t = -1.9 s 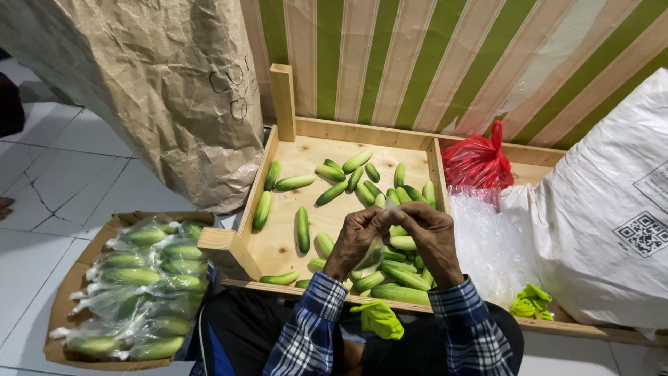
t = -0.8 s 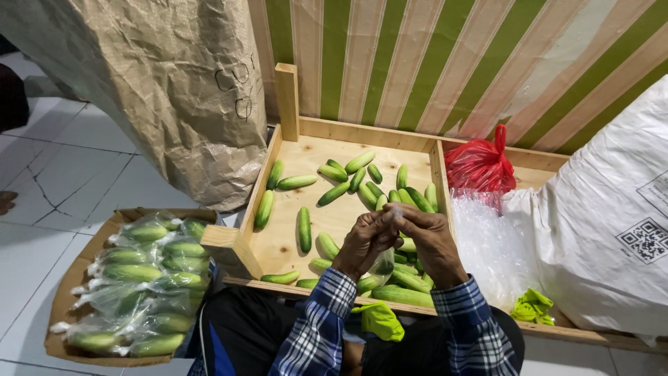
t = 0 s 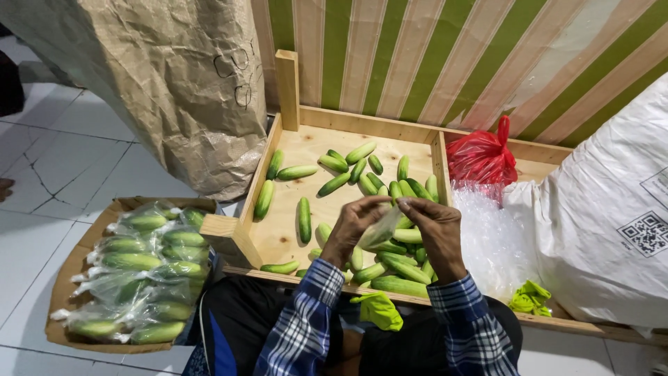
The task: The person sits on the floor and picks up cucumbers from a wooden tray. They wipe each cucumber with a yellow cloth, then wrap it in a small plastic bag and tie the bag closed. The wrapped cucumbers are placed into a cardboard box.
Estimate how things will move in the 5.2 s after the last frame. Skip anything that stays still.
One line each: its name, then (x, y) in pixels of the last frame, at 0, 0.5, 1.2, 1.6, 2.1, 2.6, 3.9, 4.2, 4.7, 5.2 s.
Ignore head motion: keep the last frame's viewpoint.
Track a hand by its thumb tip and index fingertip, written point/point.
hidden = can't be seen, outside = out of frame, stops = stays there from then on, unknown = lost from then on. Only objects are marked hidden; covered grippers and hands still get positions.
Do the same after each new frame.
cucumber wrapped in clear plastic bag: (380, 230) (385, 253) (362, 250) (364, 251) (372, 250) (383, 249) (388, 252) (389, 249) (396, 255) (398, 257)
left hand: (394, 210)/(398, 201) (383, 213)/(398, 225) (377, 221)/(375, 222) (363, 212)/(360, 217) (368, 217)/(375, 206) (379, 221)/(382, 220) (381, 231)/(381, 224) stops
right hand: (394, 203)/(396, 196) (392, 216)/(394, 210) (380, 234)/(381, 227) (371, 238)/(371, 230) (381, 223)/(378, 212) (386, 221)/(389, 214) (382, 236)/(386, 223) (388, 233)/(388, 224) (393, 234)/(391, 230) (392, 242)/(390, 238)

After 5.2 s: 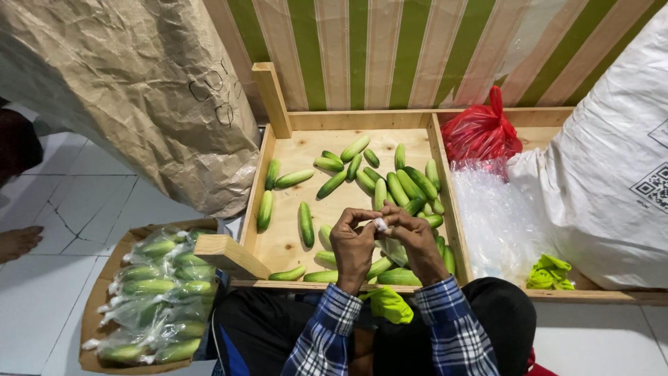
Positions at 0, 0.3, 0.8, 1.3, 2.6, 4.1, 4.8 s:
cucumber wrapped in clear plastic bag: (391, 248) (384, 242) (379, 245) (378, 245) (360, 223) (147, 282) (151, 281)
left hand: (376, 221)/(373, 217) (381, 218)/(384, 211) (378, 212)/(377, 215) (360, 208)/(365, 212) (329, 200)/(332, 200) (115, 280)/(116, 280) (120, 273)/(118, 275)
right hand: (383, 233)/(381, 229) (391, 225)/(385, 221) (378, 223)/(377, 212) (376, 219)/(388, 205) (368, 227)/(355, 215) (178, 262)/(184, 253) (161, 276)/(165, 256)

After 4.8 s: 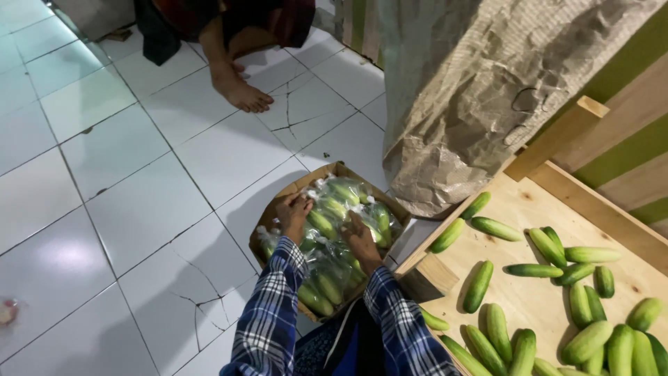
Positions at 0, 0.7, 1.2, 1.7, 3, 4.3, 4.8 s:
cucumber wrapped in clear plastic bag: (323, 223) (346, 226) stops
left hand: (305, 194)/(301, 193) (321, 224)/(319, 221) (413, 333)/(419, 325) outside outside outside outside
right hand: (337, 232)/(347, 213) (351, 261)/(352, 251) (458, 357)/(451, 354) outside outside outside outside

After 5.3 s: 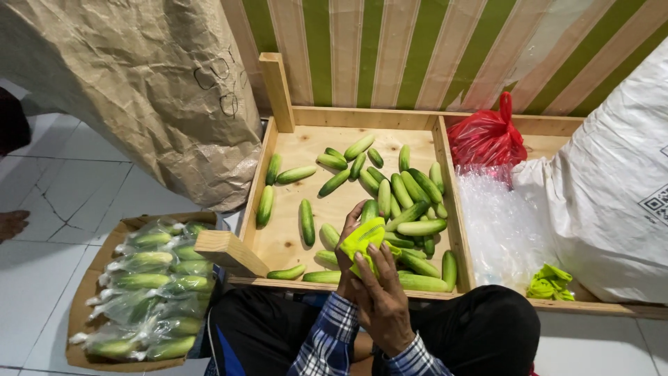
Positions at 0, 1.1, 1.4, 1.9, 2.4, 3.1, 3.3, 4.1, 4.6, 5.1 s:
yellow wiping cloth: (365, 244) (388, 212) (357, 265) (363, 237) (369, 216) (350, 263) (363, 247) (377, 211) (379, 218) (359, 241)
green cucumber: (366, 225) (375, 254) (366, 245) (367, 248) (370, 247) (360, 236) (368, 255) (373, 255) (372, 258) (367, 249)
left hand: (357, 221)/(364, 203) (369, 237)/(378, 222) (358, 235)/(361, 214) (357, 233)/(367, 220) (371, 231)/(381, 228) (348, 219)/(360, 203) (358, 233)/(376, 218) (368, 227)/(377, 213) (371, 237)/(373, 229) (349, 235)/(372, 222)
right hand: (354, 281)/(357, 256) (396, 224)/(394, 207) (367, 299)/(352, 280) (383, 264)/(366, 247) (390, 240)/(375, 224) (374, 289)/(351, 277) (379, 262)/(366, 247) (389, 226)/(379, 210) (391, 239)/(383, 225) (367, 264)/(360, 248)

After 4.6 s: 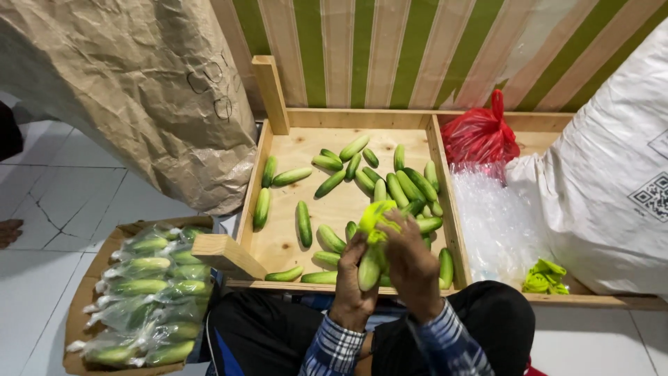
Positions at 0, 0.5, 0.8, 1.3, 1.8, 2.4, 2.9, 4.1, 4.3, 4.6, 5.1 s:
yellow wiping cloth: (377, 220) (358, 243) (377, 222) (379, 208) (359, 247) (359, 256) (390, 211) (388, 288) stops
green cucumber: (371, 260) (366, 251) (368, 252) (371, 257) (374, 249) (385, 243) (376, 258) (356, 246) (354, 245) (356, 247) (350, 248)
left hand: (369, 239)/(372, 230) (348, 237)/(371, 224) (365, 225)/(369, 220) (364, 226)/(370, 218) (359, 228)/(370, 215) (369, 242)/(375, 228) (373, 229)/(384, 222) (350, 223)/(362, 220) (346, 221)/(360, 217) (349, 222)/(358, 218) (343, 224)/(351, 217)
right hand: (389, 241)/(381, 226) (366, 266)/(359, 251) (388, 247)/(380, 230) (388, 224)/(381, 210) (376, 275)/(363, 260) (373, 285)/(366, 261) (404, 220)/(401, 207) (412, 262)/(408, 263) (453, 229)/(455, 226) (477, 234)/(497, 216) (484, 231)/(485, 229)

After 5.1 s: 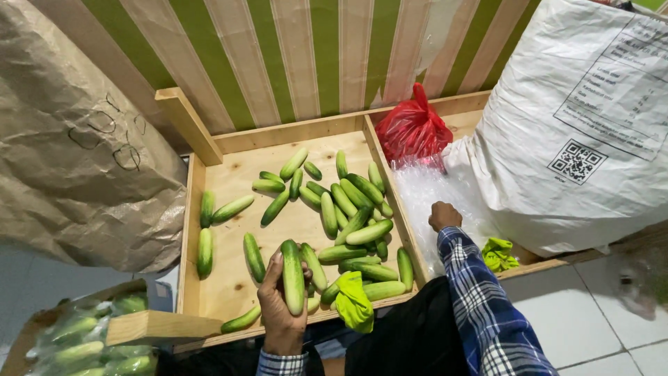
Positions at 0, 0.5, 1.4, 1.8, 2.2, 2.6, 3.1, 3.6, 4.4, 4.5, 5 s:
green cucumber: (293, 278) (294, 274) (298, 232) (298, 231) (305, 230) (324, 222) (331, 211) (327, 210) (325, 212) (319, 211) (301, 224)
small clear plastic bag: (440, 201) (424, 187) (320, 232) (300, 218) (287, 218) (282, 211) (300, 218) (303, 227) (305, 239) (305, 239) (299, 245)
left hand: (279, 255)/(289, 243) (282, 250)/(290, 239) (283, 213)/(282, 210) (285, 215)/(281, 210) (286, 222)/(285, 213) (299, 226)/(287, 216) (307, 230)/(301, 220) (308, 230)/(304, 232) (290, 228)/(288, 224) (291, 226)/(292, 220) (293, 219)/(296, 214)
right hand: (435, 216)/(436, 213) (420, 188)/(422, 191) (330, 220)/(338, 205) (297, 245)/(304, 216) (304, 251)/(311, 214) (310, 247)/(314, 230) (310, 223)/(320, 215) (307, 225)/(314, 216) (314, 215)/(314, 203) (309, 216)/(311, 197) (293, 237)/(295, 214)

